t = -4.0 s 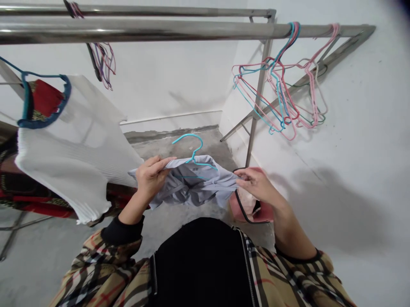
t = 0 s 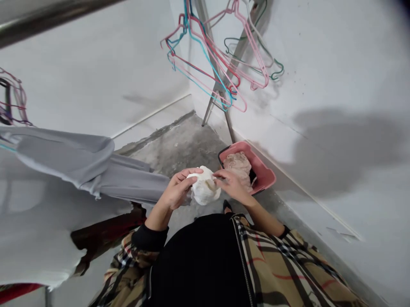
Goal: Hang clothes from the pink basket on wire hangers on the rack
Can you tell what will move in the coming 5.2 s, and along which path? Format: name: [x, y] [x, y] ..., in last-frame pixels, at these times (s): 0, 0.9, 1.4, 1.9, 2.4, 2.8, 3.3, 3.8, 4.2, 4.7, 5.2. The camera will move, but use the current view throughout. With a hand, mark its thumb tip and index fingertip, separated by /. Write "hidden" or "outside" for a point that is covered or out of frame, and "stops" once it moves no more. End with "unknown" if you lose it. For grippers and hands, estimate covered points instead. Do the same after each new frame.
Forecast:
plain cream ribbed top: [205, 186] [190, 191] [192, 186] [188, 200] [181, 233] [197, 217] [181, 191] [181, 187] [184, 213] [200, 192] [192, 185]
left hand: [199, 178]/[202, 172] [166, 190]/[169, 181] [156, 174]/[160, 170] [177, 174]/[170, 175] unknown
right hand: [216, 181]/[213, 177] [208, 164]/[206, 163] [214, 156]/[211, 151] [184, 190]/[175, 189] [184, 195]/[172, 196] [188, 196]/[176, 197] [218, 170]/[213, 161] [216, 177]/[210, 170] [181, 187]/[184, 184] [192, 173]/[194, 172] [218, 166]/[218, 168]

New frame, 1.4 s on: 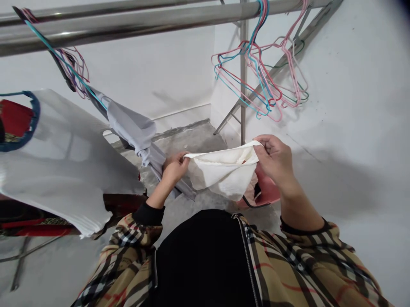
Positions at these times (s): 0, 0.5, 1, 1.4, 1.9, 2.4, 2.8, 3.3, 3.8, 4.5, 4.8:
plain cream ribbed top: [222, 172] [224, 180] [233, 195] [231, 195] [209, 176] [211, 172] [214, 193] [225, 181] [218, 174] [194, 182] [201, 184]
turquoise wire hanger: [242, 81] [242, 81] [242, 81] [242, 81] [242, 81] [242, 81] [242, 81] [242, 81] [242, 81] [242, 81] [237, 75]
left hand: [188, 158]/[190, 155] [211, 160]/[201, 161] unknown
right hand: [255, 146]/[252, 143] [240, 161]/[229, 161] [239, 165]/[229, 165] [240, 167]/[230, 167] [245, 165]/[240, 157] [240, 171]/[235, 165] [213, 171]/[214, 170] [234, 157]/[231, 158] [244, 163]/[242, 165] [254, 108]/[261, 96] [253, 92]/[247, 96]

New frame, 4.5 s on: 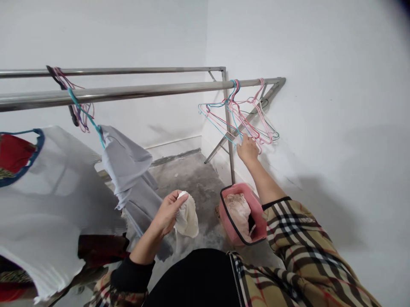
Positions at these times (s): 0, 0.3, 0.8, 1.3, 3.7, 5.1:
plain cream ribbed top: [186, 215] [193, 217] [184, 208] [187, 203] [208, 210] [179, 156]
turquoise wire hanger: [222, 119] [222, 120] [232, 159] hidden [205, 198] [170, 121]
left hand: [190, 194]/[186, 200] [192, 194]/[192, 199] [184, 188]/[185, 189] [183, 186]/[182, 182] [177, 204]/[181, 198] [109, 185]/[97, 172]
right hand: [238, 145]/[242, 135] [236, 133]/[232, 136] [241, 195]/[236, 196] unknown

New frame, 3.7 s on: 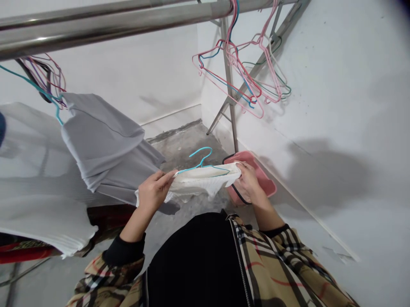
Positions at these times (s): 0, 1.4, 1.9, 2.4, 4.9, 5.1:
light grey garment: [106, 149] [112, 162] [95, 169] [98, 155] stops
turquoise wire hanger: [53, 99] [55, 101] [24, 110] hidden [31, 105] [31, 105]
plain cream ribbed top: [204, 181] [163, 125] [155, 154] [146, 143] stops
turquoise wire hanger: [202, 169] [143, 80] [122, 106] [113, 95] stops
cream lace top: [223, 181] [223, 181] [223, 181] [223, 181] [209, 155] [199, 159]
left hand: [172, 177]/[176, 171] [89, 164]/[70, 151] [43, 178]/[33, 160] unknown

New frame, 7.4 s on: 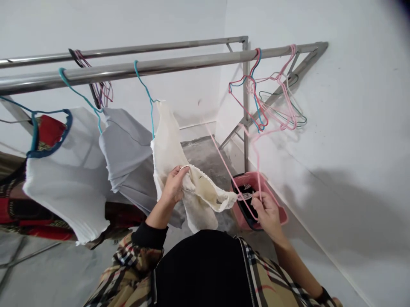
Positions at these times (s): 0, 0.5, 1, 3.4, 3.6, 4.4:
cream lace top: [202, 198] [202, 192] [202, 192] [214, 200] [213, 200] [221, 199]
light pink wire hanger: [247, 166] [262, 182] [244, 206] [219, 183] [213, 183] [212, 191]
left hand: [191, 167]/[188, 170] [199, 167]/[197, 170] [195, 167]/[196, 169] [203, 184]/[206, 178] [197, 185]/[201, 179] [191, 193]/[196, 189]
right hand: [255, 196]/[253, 195] [256, 201]/[256, 194] [251, 210]/[245, 215] [234, 194]/[232, 191] [246, 193]/[243, 189] [258, 187]/[258, 184]

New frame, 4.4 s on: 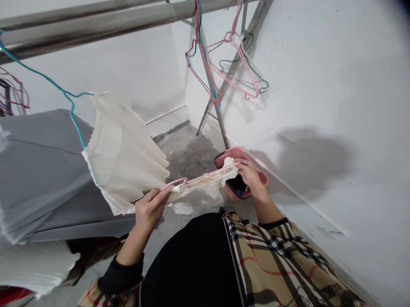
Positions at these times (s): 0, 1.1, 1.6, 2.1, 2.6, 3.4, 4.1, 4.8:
cream lace top: [202, 188] [203, 186] [202, 187] [199, 188] [209, 190] [206, 165] [219, 183] [174, 136]
light pink wire hanger: [192, 182] [188, 189] [185, 181] [179, 176] [198, 174] [206, 142] [233, 146] [146, 86]
left hand: [167, 193]/[172, 187] [162, 201]/[168, 194] [169, 193]/[170, 186] [162, 186]/[165, 181] [170, 183]/[174, 178] [144, 169]/[137, 160] [139, 170]/[146, 173] [168, 180]/[169, 176]
right hand: [235, 165]/[235, 161] [234, 163]/[235, 158] [231, 164]/[229, 159] [228, 168]/[225, 165] [226, 175]/[224, 172] [235, 152]/[234, 155] [257, 159]/[256, 158] [184, 123]/[174, 109]

